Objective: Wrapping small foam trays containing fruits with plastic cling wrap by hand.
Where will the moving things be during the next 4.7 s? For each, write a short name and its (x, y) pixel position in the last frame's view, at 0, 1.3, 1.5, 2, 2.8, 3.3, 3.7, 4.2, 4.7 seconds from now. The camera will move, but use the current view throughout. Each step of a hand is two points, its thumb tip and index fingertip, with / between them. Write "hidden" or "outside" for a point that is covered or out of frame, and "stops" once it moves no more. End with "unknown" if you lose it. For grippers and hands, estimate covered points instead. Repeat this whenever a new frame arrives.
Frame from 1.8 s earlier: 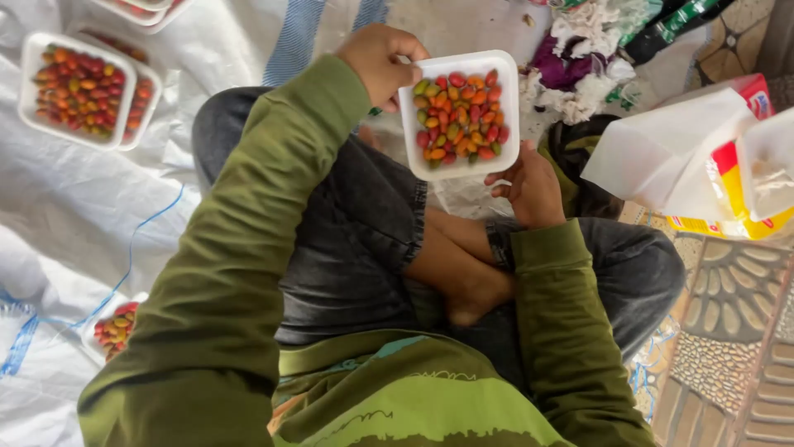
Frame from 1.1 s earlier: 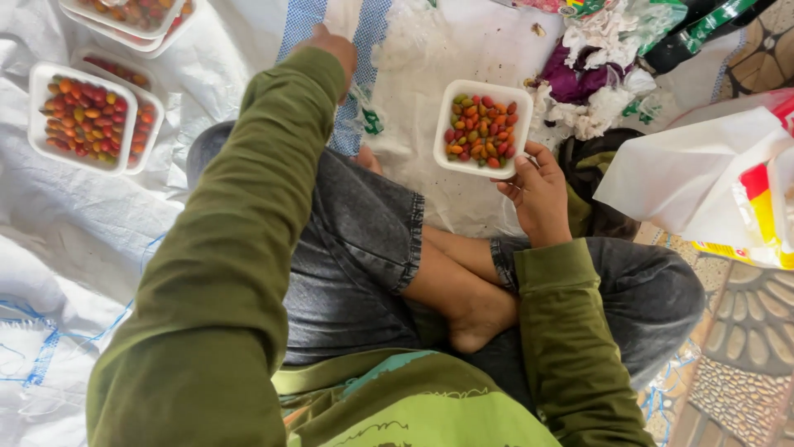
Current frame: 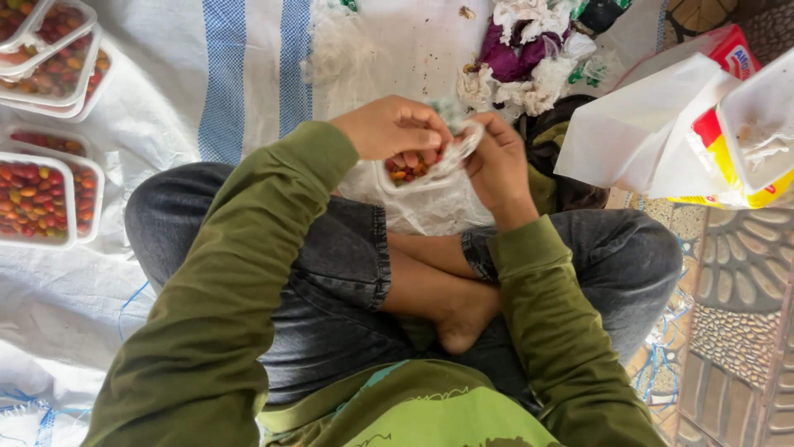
piece of clear cling wrap: (454, 151) (607, 82) (611, 114) (496, 132) (547, 148) (652, 122) (586, 118) (475, 122) (447, 134)
crumpled plastic scrap with green print: (444, 114) (579, 66) (586, 88) (487, 96) (535, 132) (581, 45) (571, 68) stops
left hand: (437, 139)/(443, 143) (399, 124)/(398, 121) (415, 126)/(415, 125) (490, 159)/(488, 167) (439, 160)/(430, 169) (580, 40)/(558, 58) (581, 104)/(580, 104) (460, 121)/(462, 122) (414, 108)/(412, 105)
right hand: (470, 125)/(468, 123) (608, 95)/(620, 78) (640, 76)/(635, 111) (505, 133)/(509, 125) (593, 150)/(598, 148) (658, 138)/(671, 111) (601, 126)/(599, 113) (481, 139)/(486, 132) (501, 148)/(503, 151)

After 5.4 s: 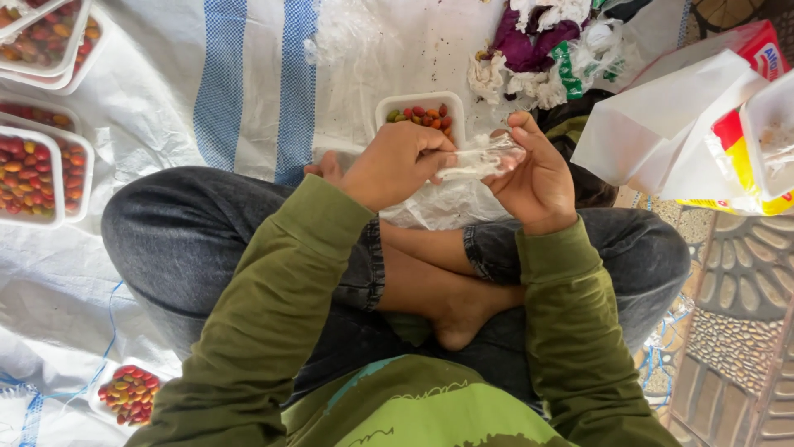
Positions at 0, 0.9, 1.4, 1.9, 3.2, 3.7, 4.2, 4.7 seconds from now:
piece of clear cling wrap: (478, 158) (465, 136) (472, 124) (469, 124) (479, 114) (489, 132) (482, 111) (518, 145)
left hand: (444, 157)/(456, 163) (451, 118)/(451, 130) (462, 133)/(464, 128) (426, 103)/(433, 105) (330, 58)/(331, 42) (471, 141)/(470, 130) (436, 93)/(433, 86) (491, 183)/(495, 154)
right hand: (518, 130)/(515, 123) (479, 143)/(480, 141) (492, 136)/(486, 138) (508, 133)/(509, 138) (659, 118)/(651, 112) (537, 118)/(524, 117) (543, 123)/(545, 126) (575, 112)/(567, 124)

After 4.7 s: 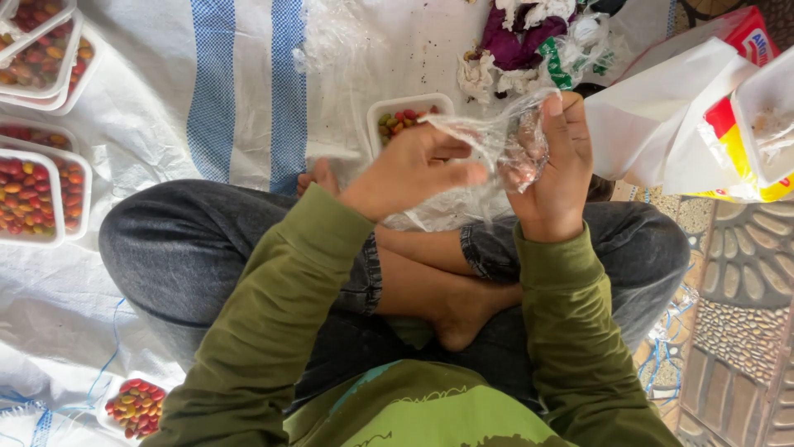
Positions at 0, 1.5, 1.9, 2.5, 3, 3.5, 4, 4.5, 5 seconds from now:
piece of clear cling wrap: (502, 139) (434, 122) (444, 116) (500, 146) (475, 153) (455, 165) (460, 102) (431, 116) (436, 126)
left hand: (477, 179)/(482, 150) (413, 87)/(408, 87) (366, 61)/(358, 63) (417, 107)/(423, 109) (437, 117)/(433, 122) (422, 158)/(414, 161) (392, 60)/(391, 40) (346, 60)/(381, 105) (368, 83)/(397, 102)
right hand: (557, 103)/(551, 116) (474, 125)/(469, 133) (541, 110)/(559, 101) (522, 128)/(532, 108) (520, 117)/(517, 106) (496, 164)/(501, 169) (543, 84)/(529, 103) (520, 102)/(516, 118) (508, 124)/(510, 133)

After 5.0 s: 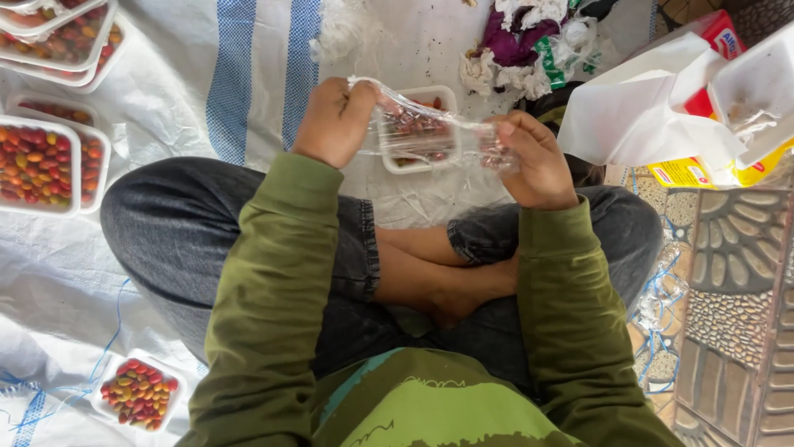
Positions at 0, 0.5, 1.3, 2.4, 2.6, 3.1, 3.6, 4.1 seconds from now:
white foam tray of small fruits: (418, 129) (418, 129) (418, 129) (418, 129) (404, 141) (407, 146) (409, 127) (410, 126)
piece of clear cling wrap: (434, 129) (417, 116) (416, 101) (408, 104) (405, 111) (408, 117) (402, 99) (400, 100)
left hand: (368, 87)/(396, 106) (345, 75)/(366, 106) (364, 64)/(395, 72) (347, 82)/(373, 106) (340, 82)/(371, 106) (350, 83)/(373, 100) (350, 65)/(368, 79) (333, 53)/(358, 55)
right hand: (504, 128)/(507, 136) (495, 103)/(491, 127) (478, 81)/(475, 95) (461, 98)/(451, 99) (472, 77)/(439, 105) (443, 103)/(435, 105) (462, 86)/(445, 96) (463, 83)/(447, 96)

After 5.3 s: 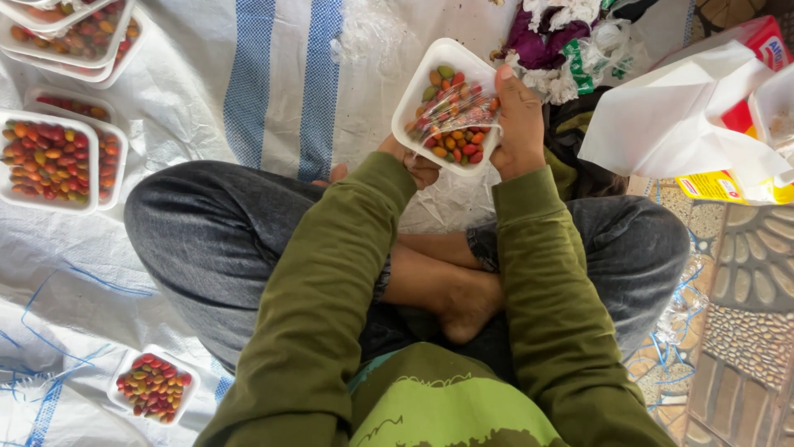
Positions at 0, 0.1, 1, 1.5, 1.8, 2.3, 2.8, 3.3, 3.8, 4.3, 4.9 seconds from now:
white foam tray of small fruits: (452, 107) (448, 107) (449, 99) (484, 72) (488, 73) (504, 74) (486, 83) (472, 88) (486, 86) (489, 82) (480, 89)
piece of clear cling wrap: (447, 97) (444, 97) (446, 89) (481, 63) (485, 72) (497, 80) (483, 82) (472, 85) (482, 96) (484, 89) (476, 94)
left hand: (418, 109)/(442, 131) (417, 102)/(446, 131) (425, 102)/(448, 104) (446, 109)/(412, 64) (437, 109)/(441, 107) (453, 138)/(446, 139) (468, 124)/(470, 122) (466, 117)/(471, 109) (472, 163)/(476, 166) (470, 170)/(470, 170) (455, 167)/(472, 155)
right hand: (509, 73)/(494, 84) (504, 74)/(486, 83) (512, 68)/(495, 85) (555, 58)/(533, 79) (556, 65)/(532, 77) (572, 67)/(549, 77) (544, 68)/(524, 85) (531, 67)/(513, 88) (546, 67)/(525, 80) (552, 64)/(530, 73) (542, 60)/(512, 69)

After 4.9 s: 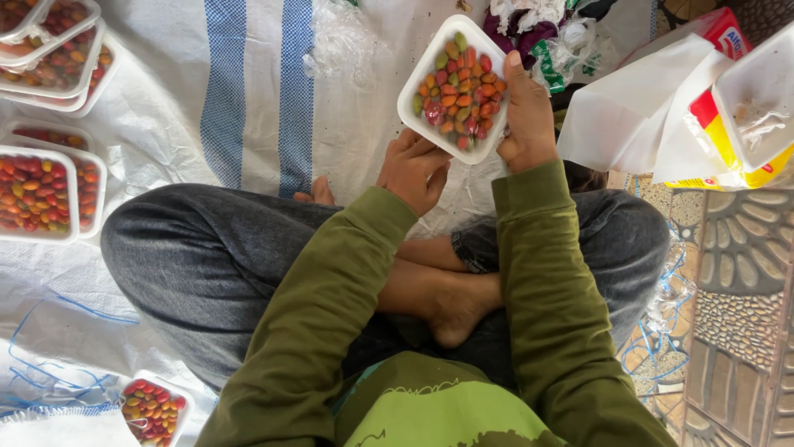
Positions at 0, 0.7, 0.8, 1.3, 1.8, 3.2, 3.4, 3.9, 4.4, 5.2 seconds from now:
white foam tray of small fruits: (457, 89) (462, 89) (463, 89) (498, 67) (474, 75) (435, 91) (449, 74) (427, 74) (439, 144) (441, 118)
piece of clear cling wrap: (455, 94) (460, 93) (460, 94) (495, 72) (470, 83) (435, 95) (448, 78) (427, 78) (433, 137) (417, 109)
left hand: (439, 168)/(455, 155) (436, 164)/(459, 149) (436, 165)/(459, 150) (429, 149)/(441, 126) (392, 94)/(426, 88) (404, 99)/(408, 79) (361, 88)/(411, 80) (365, 80)/(381, 71) (390, 94)/(406, 91) (337, 67)/(344, 74)
right hand: (517, 58)/(489, 69) (525, 64)/(486, 69) (526, 66)/(486, 69) (565, 63)/(526, 61) (540, 59)/(503, 57) (501, 80)/(463, 77) (517, 79)/(481, 65) (526, 64)/(487, 50) (470, 101)/(452, 85) (484, 81)/(466, 63)

